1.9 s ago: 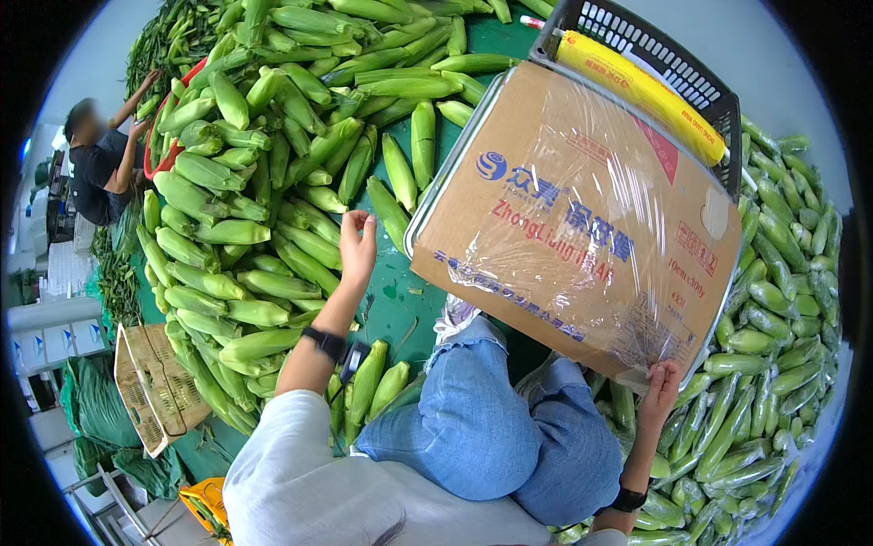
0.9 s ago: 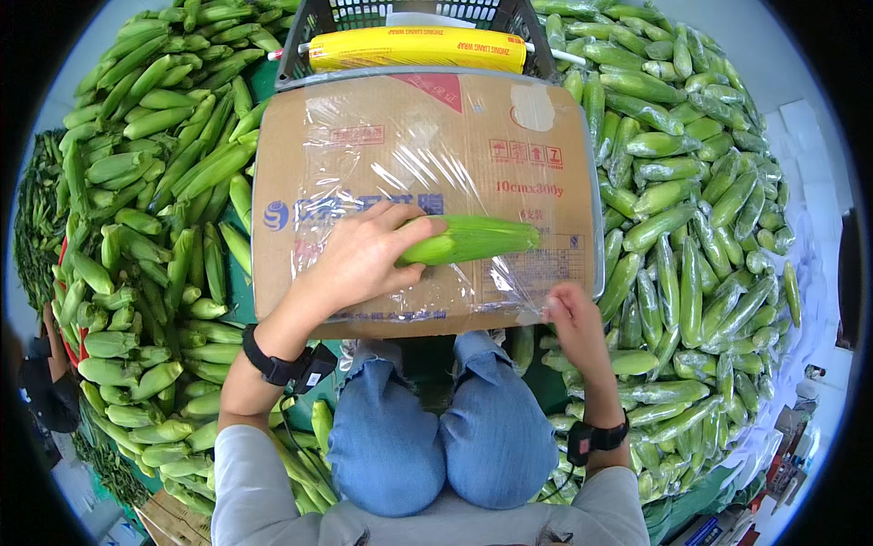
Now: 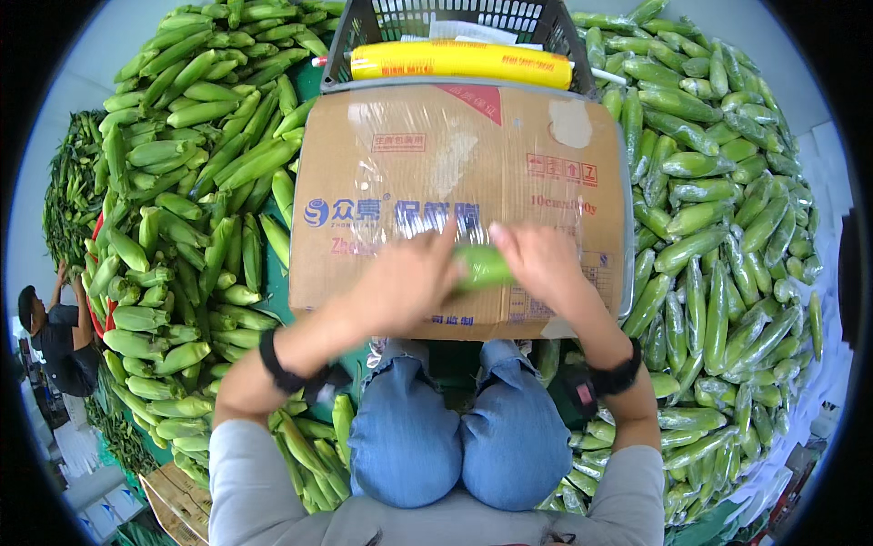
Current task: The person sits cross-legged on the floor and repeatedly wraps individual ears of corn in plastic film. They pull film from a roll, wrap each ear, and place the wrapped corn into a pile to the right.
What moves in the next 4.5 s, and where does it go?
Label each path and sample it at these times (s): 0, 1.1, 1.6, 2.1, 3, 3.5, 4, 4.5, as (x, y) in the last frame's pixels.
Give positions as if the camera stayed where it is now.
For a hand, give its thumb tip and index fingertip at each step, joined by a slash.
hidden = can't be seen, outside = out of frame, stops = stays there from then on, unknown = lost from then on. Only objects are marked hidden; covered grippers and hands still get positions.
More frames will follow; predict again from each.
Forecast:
green ear of corn: (467, 268) (479, 317) (457, 262) (509, 289) hidden hidden hidden hidden
clear plastic film sheet: (430, 177) (440, 150) (455, 135) (455, 135) (455, 135) (458, 134) (444, 222) (464, 210)
left hand: (457, 272)/(447, 220) (437, 158)/(445, 124) (413, 177)/(417, 178) (433, 294)/(442, 252) (374, 265)/(385, 232) (388, 165)/(389, 143) (312, 315)/(309, 314) (270, 328)/(273, 340)
right hand: (493, 239)/(509, 242) (489, 346)/(490, 299) (474, 314)/(460, 262) (645, 202)/(629, 171) (737, 327)/(747, 319) (553, 178)/(552, 163) (592, 296)/(590, 294) (593, 291)/(592, 288)

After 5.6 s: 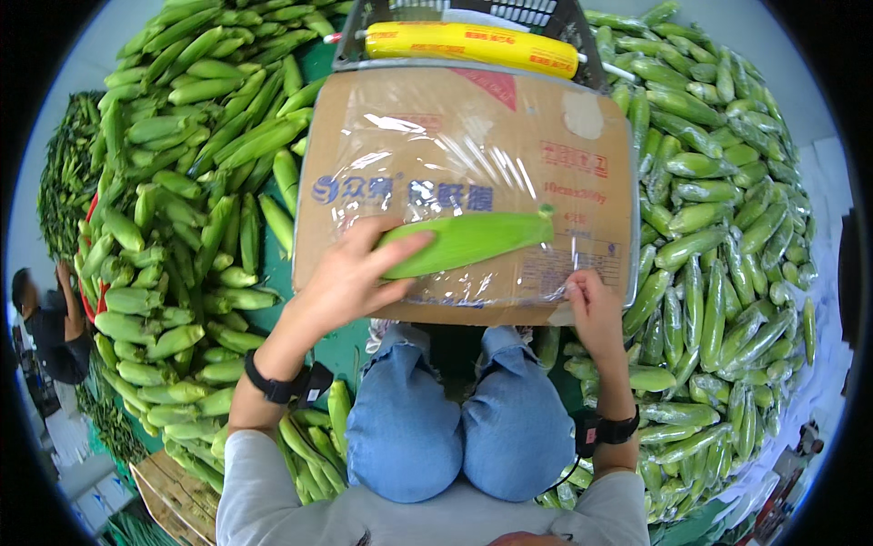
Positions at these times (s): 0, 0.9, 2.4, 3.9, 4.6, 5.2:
green ear of corn: (461, 242) (459, 205) (518, 292) (625, 284) hidden hidden
clear plastic film sheet: (457, 177) (450, 135) (464, 115) (464, 115) (464, 115) (438, 202)
left hand: (400, 281)/(423, 235) (435, 167)/(434, 165) (480, 233)/(502, 188) (485, 331)/(543, 269) (381, 198)/(382, 156) (327, 296)/(325, 293)
right hand: (570, 285)/(571, 285) (500, 198)/(510, 189) (506, 289)/(486, 262) (600, 291)/(594, 261) (586, 246)/(588, 215) (613, 280)/(609, 275)

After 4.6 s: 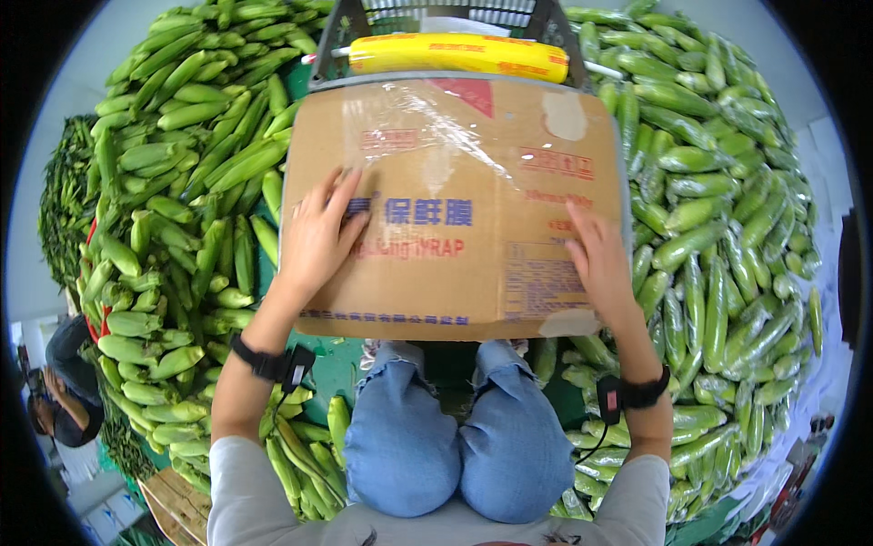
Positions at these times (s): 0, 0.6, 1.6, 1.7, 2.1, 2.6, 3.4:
green ear of corn: hidden (235, 362) (257, 290) (368, 269) (470, 248) (435, 241) (426, 192)
clear plastic film sheet: (436, 123) (416, 218) (444, 200) (451, 192) (425, 186) (416, 165) (416, 136)
left hand: (358, 219)/(355, 177) (312, 320)/(310, 317) (270, 343)/(254, 306) (326, 323)/(315, 271) (427, 270)/(448, 225) (335, 238)/(341, 230) (426, 145)/(422, 93)
right hand: (573, 252)/(573, 220) (604, 284)/(600, 279) (585, 289)/(583, 282) (579, 290)/(577, 284) (603, 278)/(587, 265) (488, 216)/(496, 207) (459, 231)/(453, 173)

